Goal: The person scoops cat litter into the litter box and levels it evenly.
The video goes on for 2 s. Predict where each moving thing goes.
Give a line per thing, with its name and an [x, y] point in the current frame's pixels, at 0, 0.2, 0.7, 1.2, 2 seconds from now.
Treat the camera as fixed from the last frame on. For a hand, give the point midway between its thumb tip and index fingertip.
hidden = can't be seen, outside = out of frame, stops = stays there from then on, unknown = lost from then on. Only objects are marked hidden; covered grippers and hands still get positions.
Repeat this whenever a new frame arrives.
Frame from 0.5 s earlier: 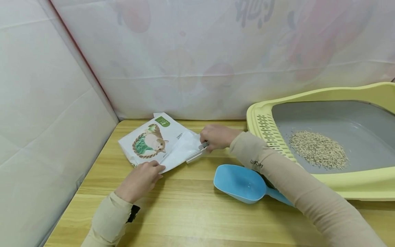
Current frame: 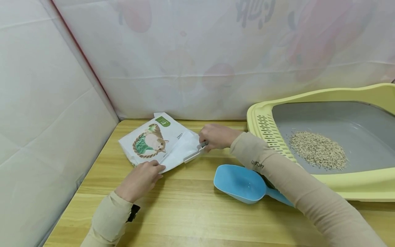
white and grey bag sealing clip: [195, 154] [193, 154] [189, 155] [184, 158] [178, 159]
right hand: [210, 151] [209, 151] [206, 154] [203, 152] [197, 153]

